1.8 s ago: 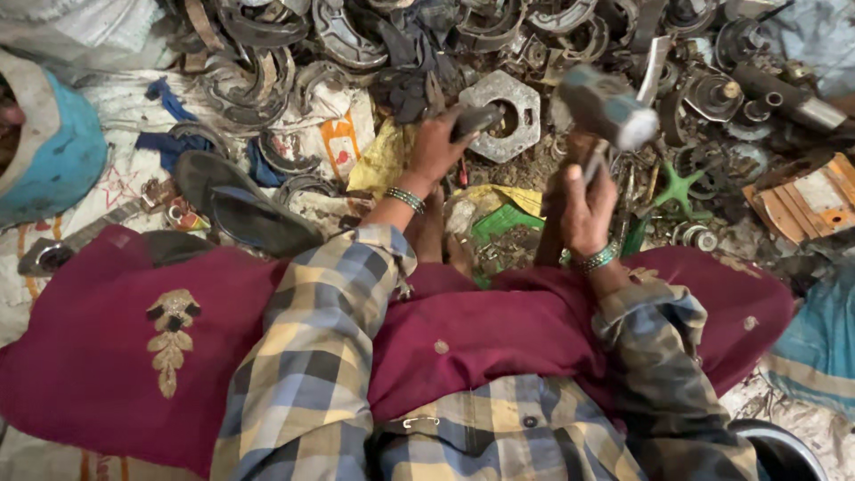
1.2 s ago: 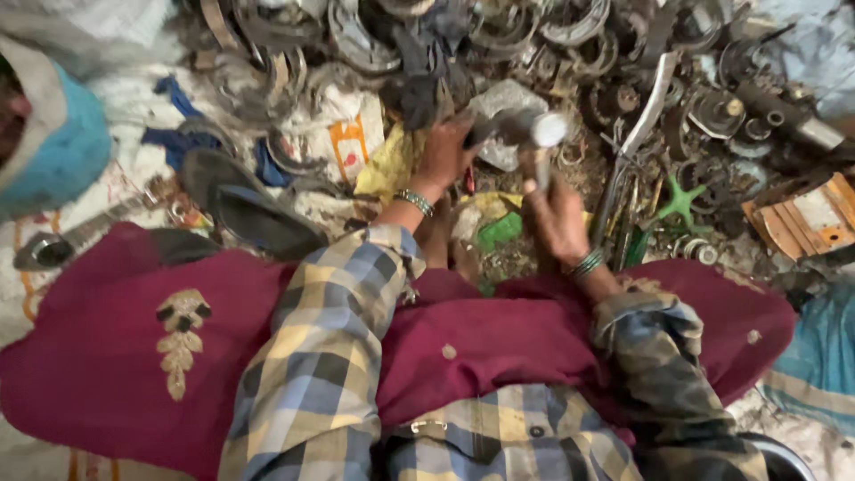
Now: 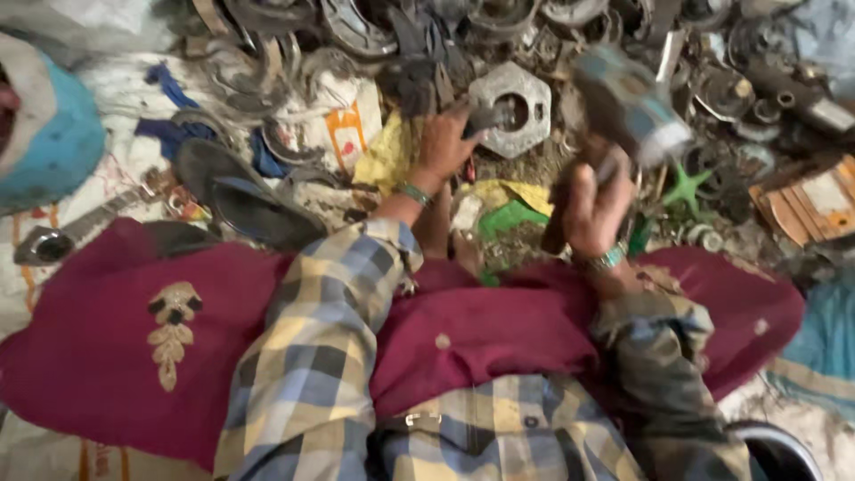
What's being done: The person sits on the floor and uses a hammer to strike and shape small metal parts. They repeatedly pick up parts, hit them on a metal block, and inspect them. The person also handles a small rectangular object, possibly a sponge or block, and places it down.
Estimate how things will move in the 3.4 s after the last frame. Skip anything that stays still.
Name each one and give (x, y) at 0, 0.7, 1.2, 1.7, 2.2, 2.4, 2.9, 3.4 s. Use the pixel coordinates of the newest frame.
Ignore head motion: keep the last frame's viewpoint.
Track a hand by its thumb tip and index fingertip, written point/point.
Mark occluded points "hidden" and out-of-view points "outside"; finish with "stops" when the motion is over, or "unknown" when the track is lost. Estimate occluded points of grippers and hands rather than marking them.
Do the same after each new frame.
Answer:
short sledge hammer with wooden handle: (612, 136) (551, 140) (616, 132) (606, 129) (618, 127) (664, 150) (545, 155) (580, 181)
round black lamp housing: (485, 119) (471, 100) (488, 118) (490, 119) (485, 117) (484, 120) (463, 87) (546, 91)
round yellowish lens with grey rim: hidden (471, 105) hidden hidden hidden hidden (466, 87) (547, 93)
left hand: (492, 133)/(478, 101) (479, 106)/(466, 75) (489, 131)/(483, 103) (488, 135)/(484, 111) (483, 128)/(472, 101) (484, 132)/(472, 110) (474, 87)/(455, 62) (541, 72)/(541, 53)
right hand: (580, 172)/(584, 159) (542, 158)/(543, 173) (588, 167)/(586, 144) (580, 160)/(584, 159) (591, 156)/(594, 142) (610, 164)/(608, 145) (539, 159)/(531, 184) (581, 132)/(581, 112)

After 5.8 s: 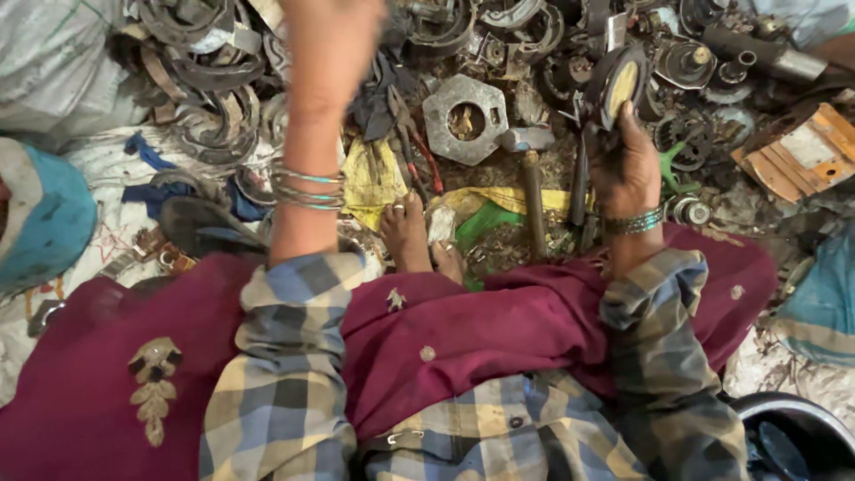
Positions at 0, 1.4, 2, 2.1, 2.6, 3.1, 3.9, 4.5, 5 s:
round black lamp housing: (616, 88) (588, 113) (585, 122) (583, 125) (573, 130) (581, 123) (599, 141) (585, 125) (567, 132)
round yellowish lens with grey rim: (621, 88) (582, 118) (577, 118) (577, 118) (571, 108) (578, 124) (520, 61) (505, 173) (502, 186)
white perforated LED disc: hidden hidden hidden hidden hidden hidden (522, 64) (505, 175) (501, 188)
folded stained paper with blue print: hidden hidden hidden hidden (572, 138) (580, 143) (594, 150) hidden hidden
left hand: outside/(385, 6) (582, 168)/(582, 96) (564, 142)/(569, 107) (561, 141)/(560, 110) (564, 110)/(550, 99) (584, 157)/(590, 105) (495, 29)/(510, 25) (587, 141)/(568, 87) (548, 151)/(541, 131)
right hand: (629, 109)/(620, 102) (598, 143)/(587, 107) (596, 145)/(578, 119) (593, 145)/(570, 126) (606, 134)/(564, 110) (612, 132)/(575, 112) (657, 136)/(583, 107) (530, 168)/(608, 87) (527, 167)/(581, 84)

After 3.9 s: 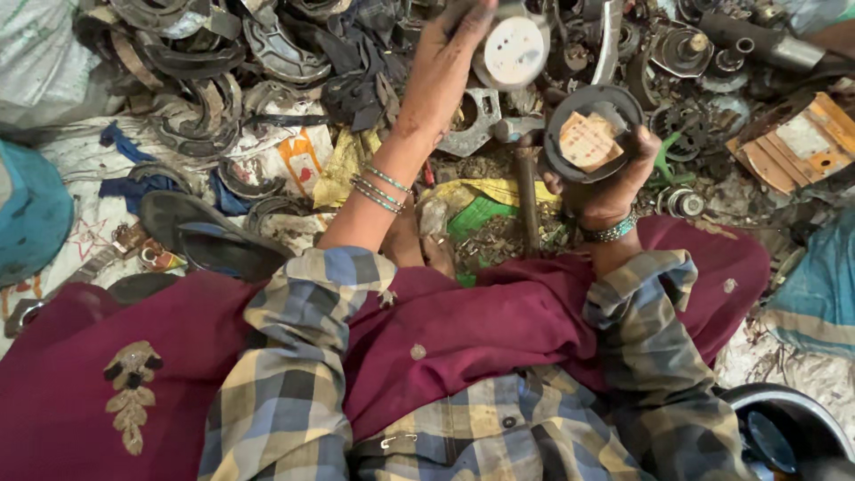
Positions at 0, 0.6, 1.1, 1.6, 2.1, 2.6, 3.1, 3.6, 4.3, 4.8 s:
round black lamp housing: (593, 134) (579, 116) (560, 124) (562, 124) (583, 120) (596, 114) (563, 126) (494, 204) stops
round yellowish lens with grey rim: (513, 48) (498, 164) (495, 178) (493, 177) (504, 173) (491, 152) (465, 130) (464, 129) (478, 160) (482, 162)
white perforated LED disc: (514, 51) (498, 167) (493, 180) (492, 178) (504, 175) (490, 153) (464, 131) (463, 130) (476, 162) (481, 164)
folded stained paper with blue print: (588, 140) hidden hidden hidden (570, 112) (557, 96) (542, 85) (533, 85) (563, 109) (552, 105)
left hand: (486, 13)/(503, 10) (581, 131)/(562, 76) (541, 142)/(535, 121) (563, 149)/(542, 110) (581, 132)/(543, 88) (541, 97)/(537, 91) (527, 76)/(511, 73) (514, 75)/(500, 66) (541, 139)/(541, 125) (538, 134)/(533, 119)
right hand: (653, 127)/(578, 96) (523, 159)/(604, 76) (520, 158)/(576, 72) (524, 172)/(568, 76) (559, 183)/(595, 77) (568, 172)/(608, 69) (589, 111)/(568, 110) (533, 131)/(527, 120) (572, 114)/(566, 110) (570, 115)/(557, 106)

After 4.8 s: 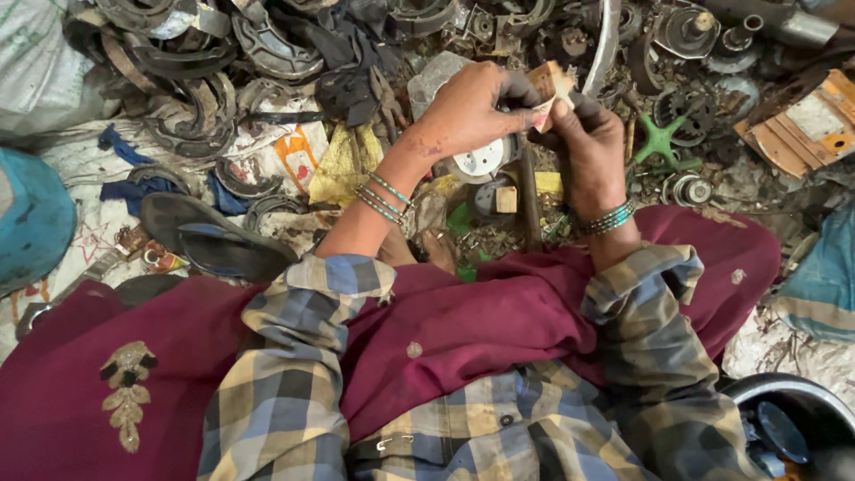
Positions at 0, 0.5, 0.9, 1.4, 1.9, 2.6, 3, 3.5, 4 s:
round yellowish lens with grey rim: (480, 154) (479, 140) (488, 148) (483, 126) (478, 127) (477, 124) (464, 94) (466, 99) (470, 124)
white perforated LED disc: (478, 156) (477, 142) (488, 151) (482, 127) (478, 128) (474, 125) (462, 97) (464, 101) (470, 126)
folded stained paper with blue print: (550, 94) (564, 78) (575, 85) (551, 83) (540, 85) (557, 75) (549, 59) (533, 75) (550, 84)
left hand: (536, 123)/(530, 108) (521, 100)/(512, 89) (551, 123)/(546, 62) (524, 66)/(517, 65) (517, 64)/(514, 51) (525, 79)/(529, 65) (489, 32)/(491, 13) (501, 41)/(499, 27) (524, 83)/(492, 45)
right hand: (569, 103)/(556, 94) (578, 98)/(578, 89) (588, 93)/(584, 88) (574, 98)/(571, 94) (552, 115)/(566, 79) (574, 102)/(579, 88) (590, 92)/(603, 68) (554, 105)/(558, 97) (595, 89)/(591, 83)

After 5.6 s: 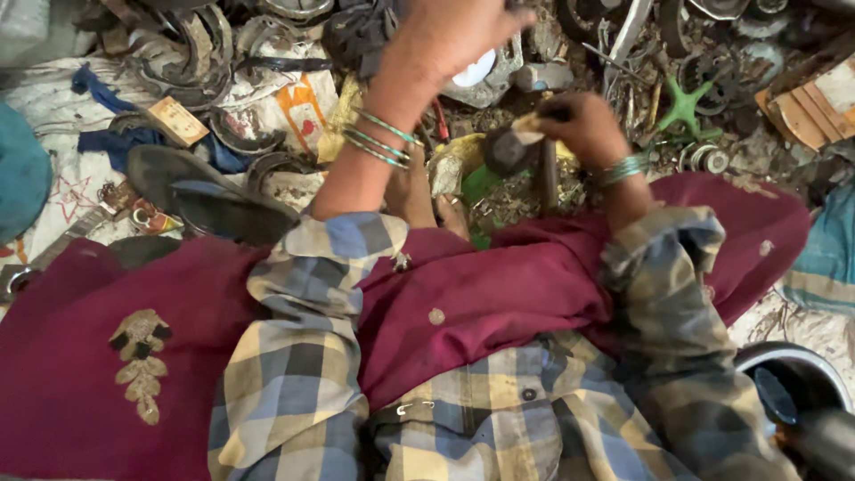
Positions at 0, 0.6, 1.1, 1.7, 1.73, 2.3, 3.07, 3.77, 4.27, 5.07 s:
round yellowish lens with grey rim: (472, 65) (521, 118) (521, 118) (520, 117) (520, 116) (512, 107) (494, 111) (466, 112) (471, 117) (512, 118)
white perforated LED disc: (470, 67) (521, 119) (521, 119) (522, 119) (521, 117) (508, 108) (494, 112) (464, 113) (470, 118) (508, 118)
small folded tan paper: (529, 127) (582, 56) (608, 42) (603, 42) (605, 41) (608, 39) (576, 50) (530, 73) (543, 67) (601, 43)
left hand: (521, 44)/(510, 23) (575, 83)/(571, 51) (555, 79)/(581, 40) (596, 81)/(572, 25) (596, 78)/(574, 25) (575, 43)/(578, 42) (542, 55)/(551, 25) (521, 60)/(503, 39) (528, 70)/(515, 56) (561, 63)/(565, 53)
right hand: (535, 125)/(539, 116) (590, 65)/(591, 49) (588, 63)/(589, 30) (573, 73)/(606, 17) (574, 73)/(608, 16) (621, 65)/(628, 26) (571, 74)/(561, 61) (523, 84)/(526, 70) (535, 74)/(550, 71) (626, 46)/(600, 36)

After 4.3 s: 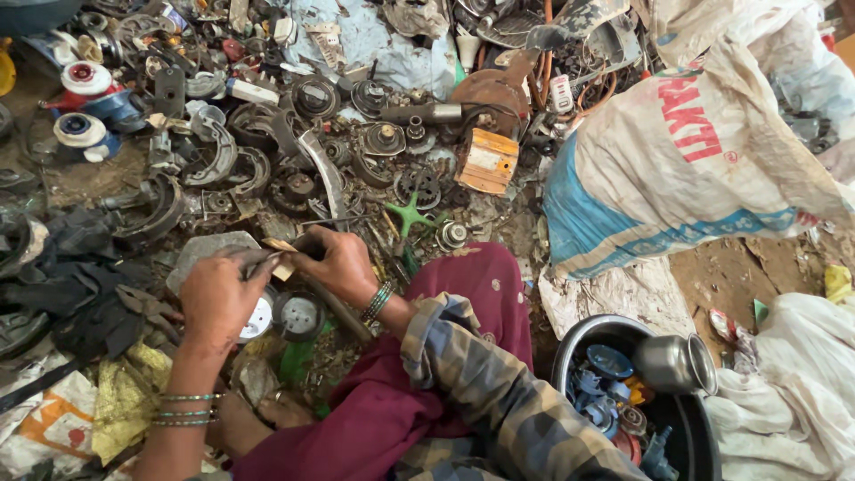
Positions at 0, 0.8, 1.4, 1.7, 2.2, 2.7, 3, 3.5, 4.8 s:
round yellowish lens with grey rim: (254, 317) (296, 293) (299, 294) (301, 291) (281, 275) (285, 272) (285, 244) (300, 215) (292, 224)
white perforated LED disc: (254, 318) (292, 294) (296, 296) (298, 294) (280, 278) (285, 274) (290, 251) (301, 225) (332, 215)
small folded tan paper: (281, 257) (309, 222) (299, 227) (301, 223) (411, 143) (434, 180) stops
left hand: (277, 259)/(264, 253) (303, 238)/(304, 228) (315, 243)/(308, 242) (303, 234)/(301, 231) (267, 220)/(265, 219) (261, 215)/(252, 213) (276, 216)/(263, 205) (278, 220)/(277, 208) (282, 220)/(277, 210)
right hand: (289, 256)/(301, 245) (335, 209)/(316, 210) (327, 214)/(321, 214) (326, 217)/(321, 212) (425, 161)/(414, 154) (309, 249)/(301, 232) (312, 244)/(304, 222) (323, 230)/(319, 201) (328, 217)/(329, 205)

